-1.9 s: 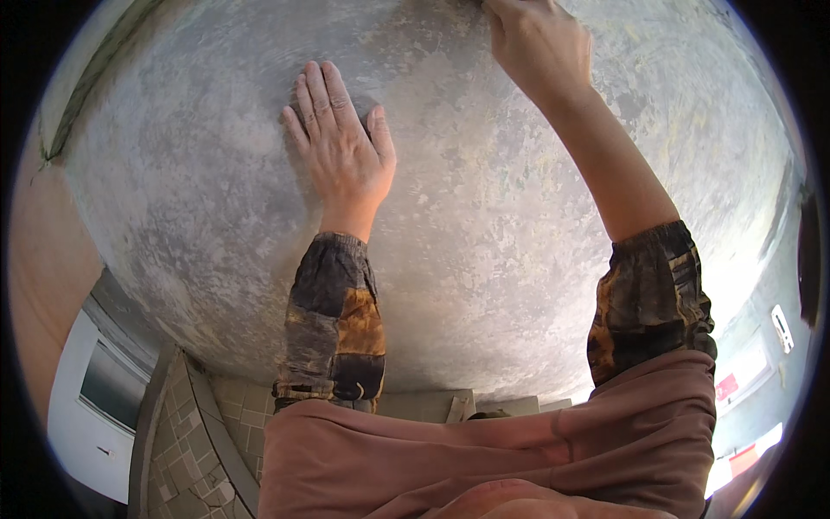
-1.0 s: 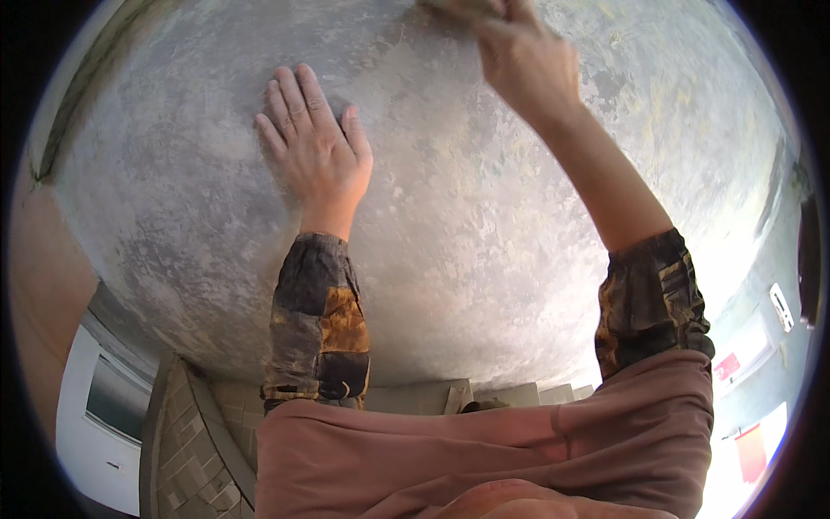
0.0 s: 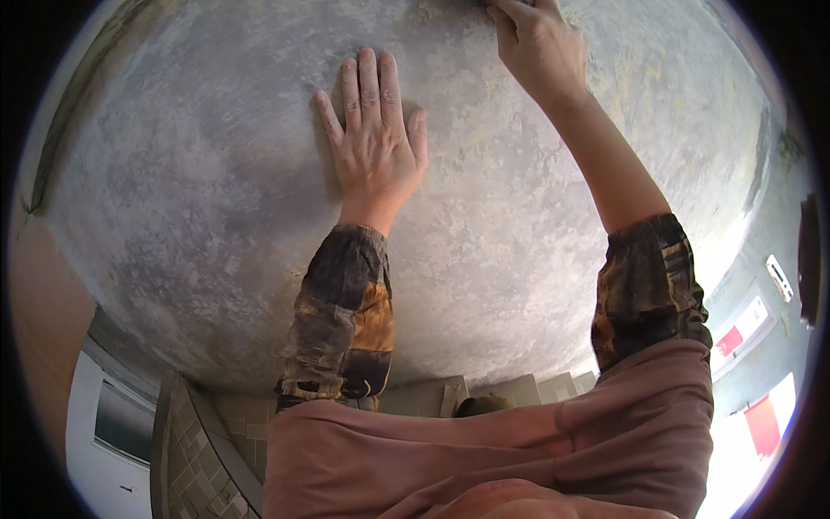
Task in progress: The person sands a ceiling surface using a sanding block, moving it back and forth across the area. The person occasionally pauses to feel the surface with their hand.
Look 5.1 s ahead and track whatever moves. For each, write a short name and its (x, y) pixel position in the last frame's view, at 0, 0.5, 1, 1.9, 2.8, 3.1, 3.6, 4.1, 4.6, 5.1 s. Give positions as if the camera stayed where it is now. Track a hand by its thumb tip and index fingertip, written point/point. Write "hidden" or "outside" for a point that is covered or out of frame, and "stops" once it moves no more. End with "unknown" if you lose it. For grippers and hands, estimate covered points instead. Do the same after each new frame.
reddish-brown folded sandpaper: (490, 3) (497, 13) (539, 23) (555, 173) (555, 254) (555, 253) (555, 253) (537, 278) (519, 286) (523, 291)
right hand: (494, 20)/(480, 7) (522, 33)/(506, 14) (539, 54)/(527, 35) (561, 190)/(553, 169) (545, 272)/(546, 259) (547, 274)/(546, 256) (545, 270)/(546, 257) (546, 283)/(523, 282) (544, 288)/(517, 280) (550, 289)/(530, 274)

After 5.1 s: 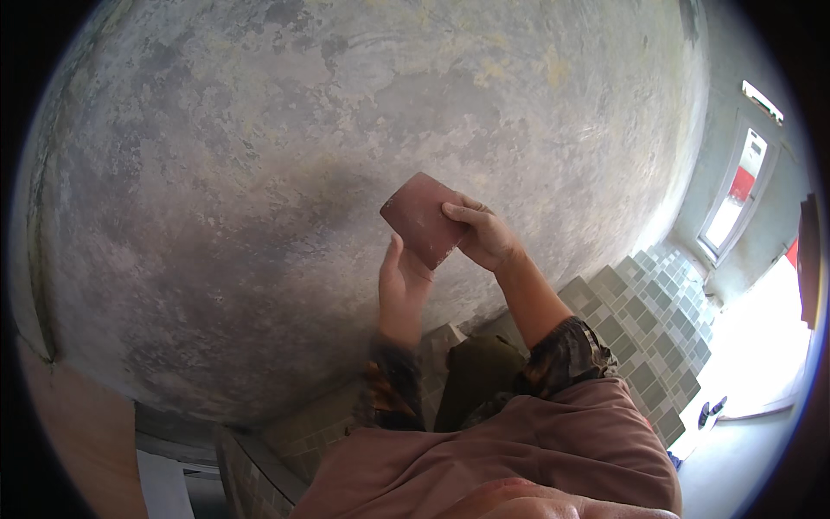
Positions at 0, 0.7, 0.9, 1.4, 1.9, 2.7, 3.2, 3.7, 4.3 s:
reddish-brown folded sandpaper: (423, 218) (390, 257) (370, 244) (348, 209) (371, 194) (402, 150) (430, 165) (446, 115) (445, 50)
left hand: (393, 233)/(409, 213) (438, 276)/(405, 249) (404, 259)/(384, 241) (372, 228)/(373, 193) (394, 220)/(400, 177) (418, 187)/(439, 148) (445, 196)/(467, 167) (455, 151)/(483, 119) (454, 90)/(485, 61)
right hand: (447, 202)/(427, 197) (407, 233)/(380, 241) (398, 231)/(394, 213) (446, 206)/(426, 162) (467, 200)/(438, 160) (501, 195)/(484, 150) (509, 190)/(495, 156) (508, 196)/(495, 158) (506, 201)/(492, 157)

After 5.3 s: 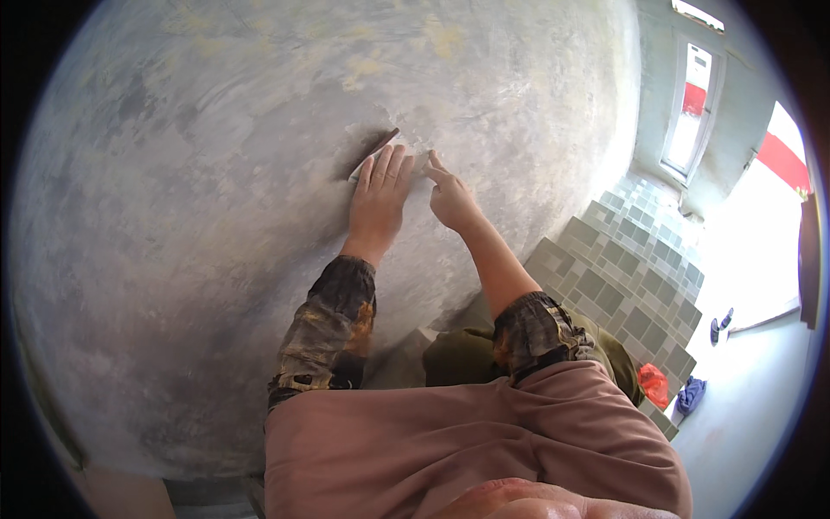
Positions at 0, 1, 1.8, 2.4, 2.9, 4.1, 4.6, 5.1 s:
reddish-brown folded sandpaper: (380, 152) (395, 156) (401, 209) (408, 219) (404, 243) (367, 260) (383, 255) (387, 255)
left hand: (394, 186)/(410, 155) (403, 194)/(422, 164) (407, 243)/(419, 216) (412, 252)/(425, 226) (407, 273)/(418, 248) (383, 287)/(369, 253) (399, 281)/(386, 248) (407, 280)/(400, 247)
right hand: (442, 190)/(421, 162) (449, 187)/(450, 149) (458, 177)/(449, 144) (454, 180)/(443, 143) (456, 181)/(445, 141) (412, 227)/(372, 180) stops

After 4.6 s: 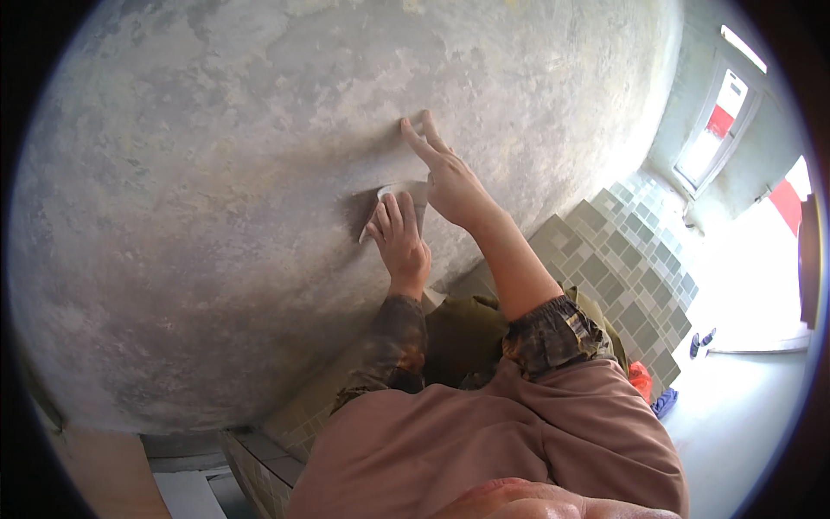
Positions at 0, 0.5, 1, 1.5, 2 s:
reddish-brown folded sandpaper: (398, 205) (402, 205) (401, 199) (373, 217) (358, 231)
left hand: (411, 235)/(404, 197) (419, 235)/(418, 199) (418, 230)/(412, 192) (391, 246)/(372, 213) (378, 258)/(355, 230)

